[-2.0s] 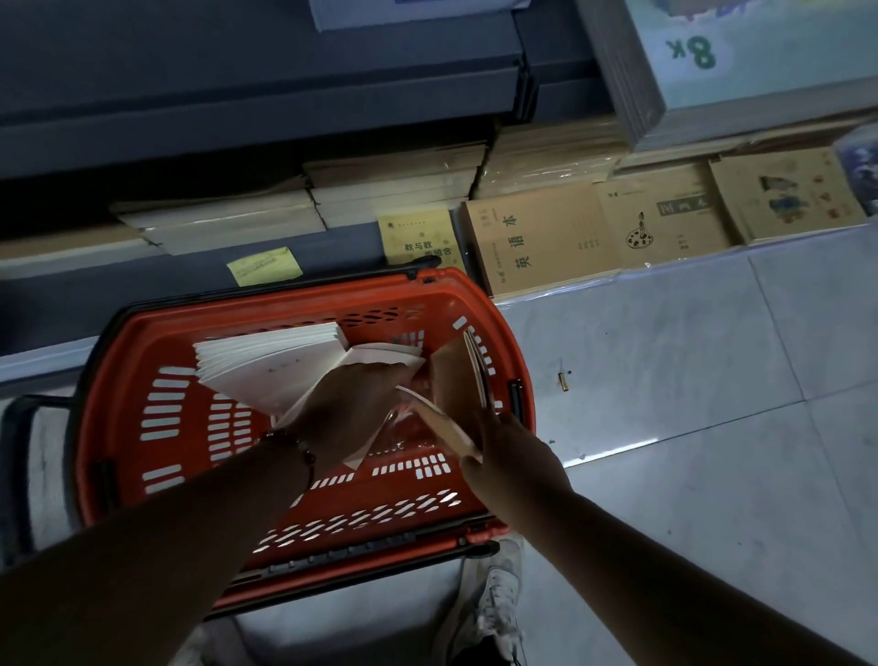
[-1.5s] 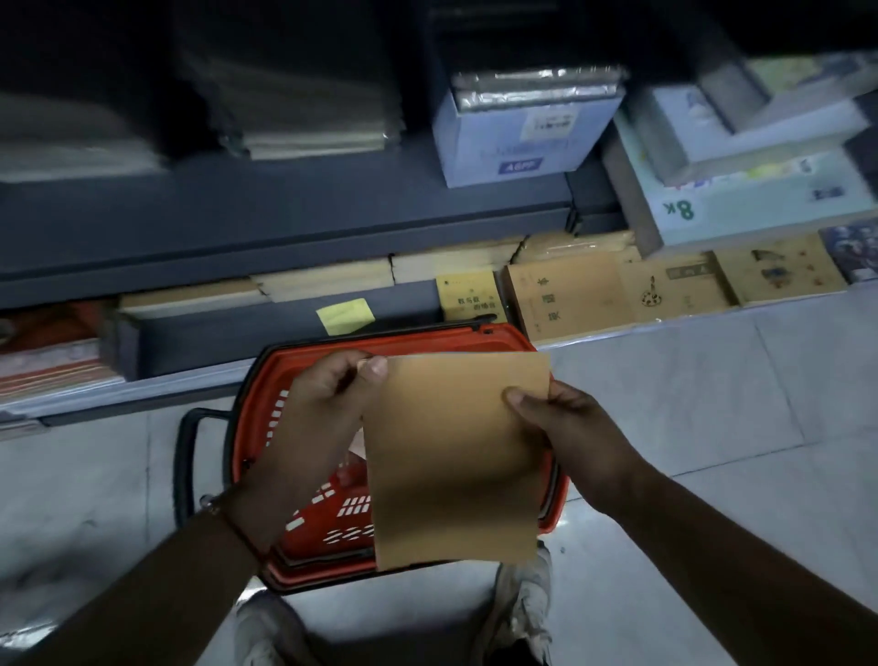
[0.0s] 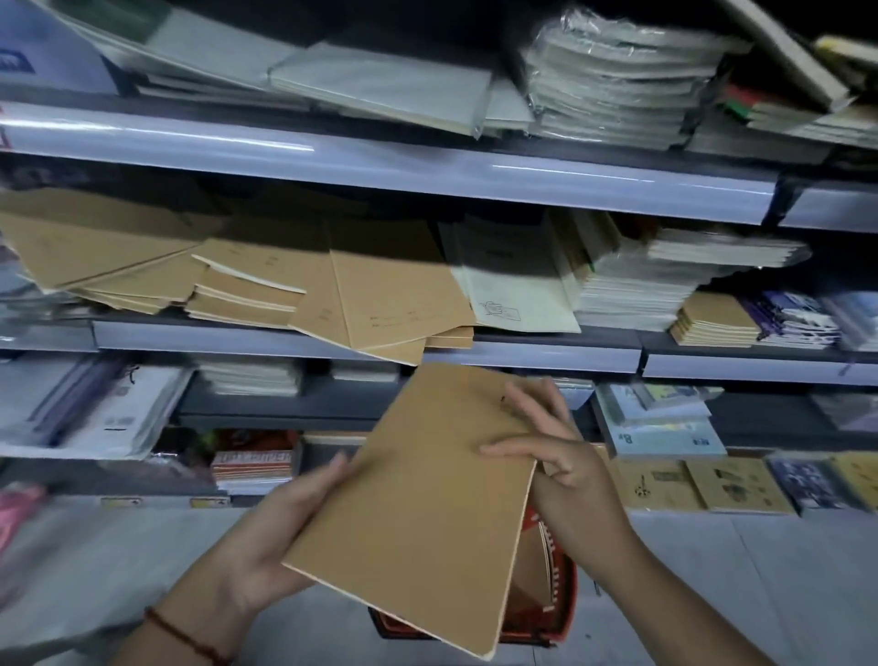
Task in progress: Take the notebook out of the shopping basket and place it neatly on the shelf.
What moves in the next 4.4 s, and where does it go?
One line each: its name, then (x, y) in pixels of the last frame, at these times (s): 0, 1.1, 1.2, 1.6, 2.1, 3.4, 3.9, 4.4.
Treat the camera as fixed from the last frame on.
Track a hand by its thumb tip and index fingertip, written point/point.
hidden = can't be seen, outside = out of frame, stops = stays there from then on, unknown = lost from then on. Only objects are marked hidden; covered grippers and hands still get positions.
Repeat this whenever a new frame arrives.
brown kraft notebook: (423, 501) (370, 337) (367, 367) (394, 404) (361, 287) hidden hidden hidden
left hand: (359, 472)/(380, 474) (284, 374)/(316, 376) (309, 352)/(312, 388) (355, 448)/(359, 436) (326, 267)/(306, 249) (529, 556)/(527, 534) (538, 554)/(537, 532) (542, 555)/(539, 526)
right hand: (493, 457)/(479, 445) (493, 377)/(466, 369) (462, 390)/(455, 395) (460, 359)/(445, 368) (399, 291)/(407, 281) (543, 581)/(547, 573) (539, 581)/(541, 570) (541, 576)/(542, 564)

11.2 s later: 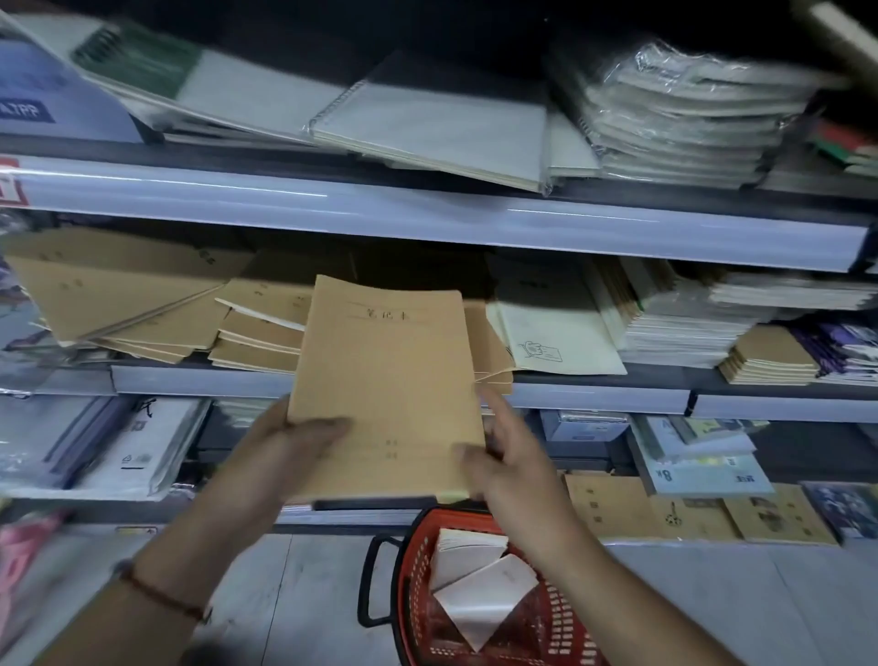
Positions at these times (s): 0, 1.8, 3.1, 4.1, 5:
brown kraft notebook: (387, 391) hidden hidden (386, 328) (386, 328)
white notebook: (486, 597) (486, 597) (518, 580) (565, 494) (537, 387)
left hand: (361, 436)/(353, 403) (489, 607)/(483, 597) (512, 590)/(502, 587) (575, 625)/(573, 584) (549, 444)/(544, 440)
right hand: (462, 450)/(461, 383) (535, 630)/(531, 618) (533, 521)/(532, 518) (659, 505)/(638, 485) (648, 448)/(630, 438)

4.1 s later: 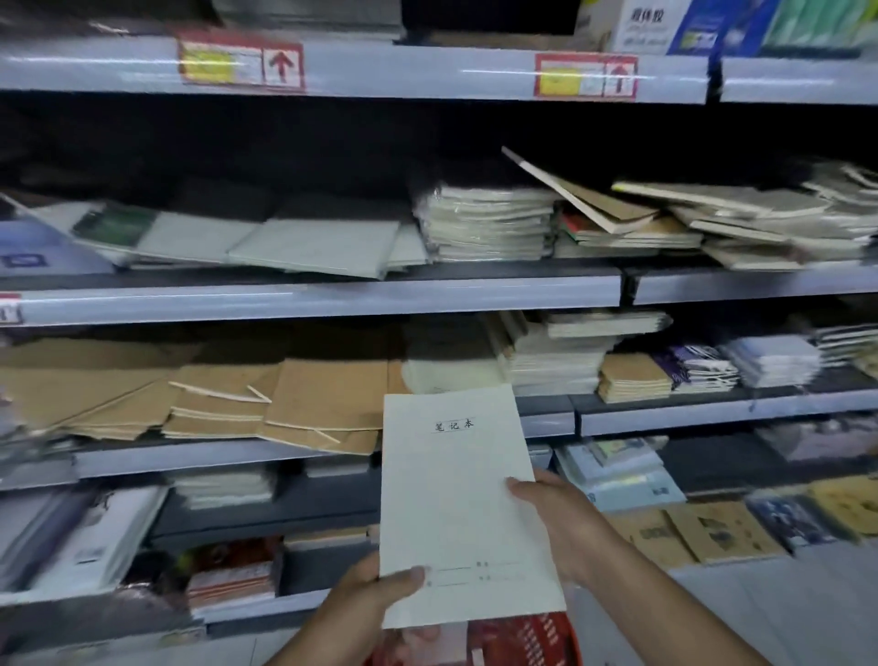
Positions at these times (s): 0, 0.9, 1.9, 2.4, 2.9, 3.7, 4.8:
white notebook: (464, 505) (451, 426) (448, 370) (472, 368) hidden hidden hidden
white notebook: (434, 618) (434, 618) (434, 618) (434, 618) (434, 618) (441, 629) (429, 588)
left hand: (433, 578)/(439, 555) (431, 458)/(431, 457) (438, 394)/(428, 378) unknown
right hand: (504, 487)/(494, 477) (509, 451)/(497, 446) (494, 398)/(489, 384) unknown

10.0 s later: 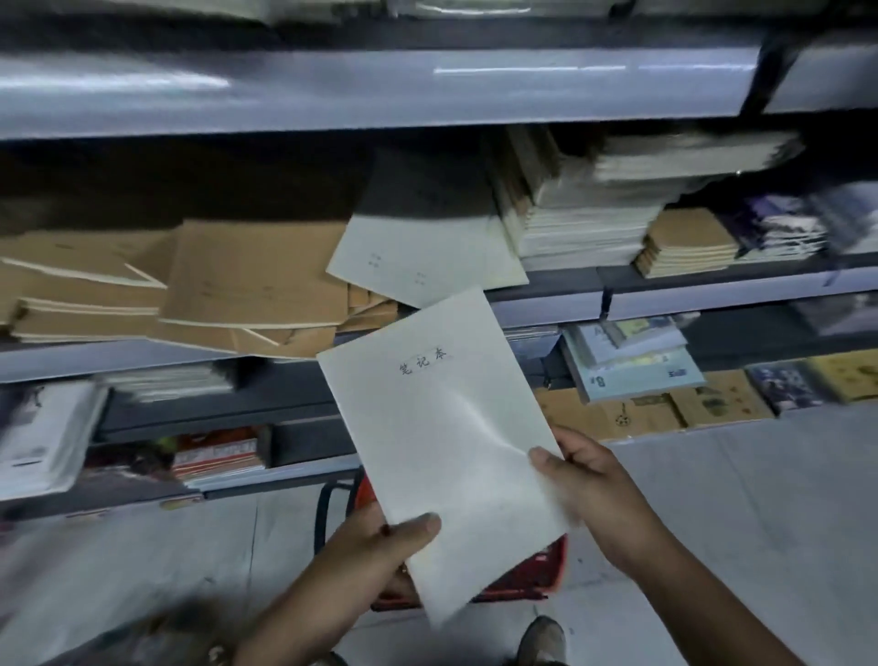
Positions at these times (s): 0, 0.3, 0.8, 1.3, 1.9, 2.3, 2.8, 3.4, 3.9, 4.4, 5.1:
white notebook: (446, 446) (451, 366) (428, 257) (444, 235) (443, 237) (444, 236) (444, 236) hidden hidden hidden hidden
white notebook: (426, 490) (426, 490) (426, 490) (426, 490) (426, 490) (426, 490) (426, 490) (426, 490) (426, 488) (437, 514) (444, 481)
left hand: (438, 519)/(445, 493) (419, 407)/(426, 385) (396, 263)/(394, 256) (409, 220)/(383, 215) (412, 271)/(413, 255) (417, 378)/(422, 371) unknown
right hand: (536, 454)/(516, 439) (538, 377)/(520, 364) (520, 284)/(510, 252) (507, 243)/(515, 218) (490, 286)/(499, 260) (516, 349)/(517, 314) unknown

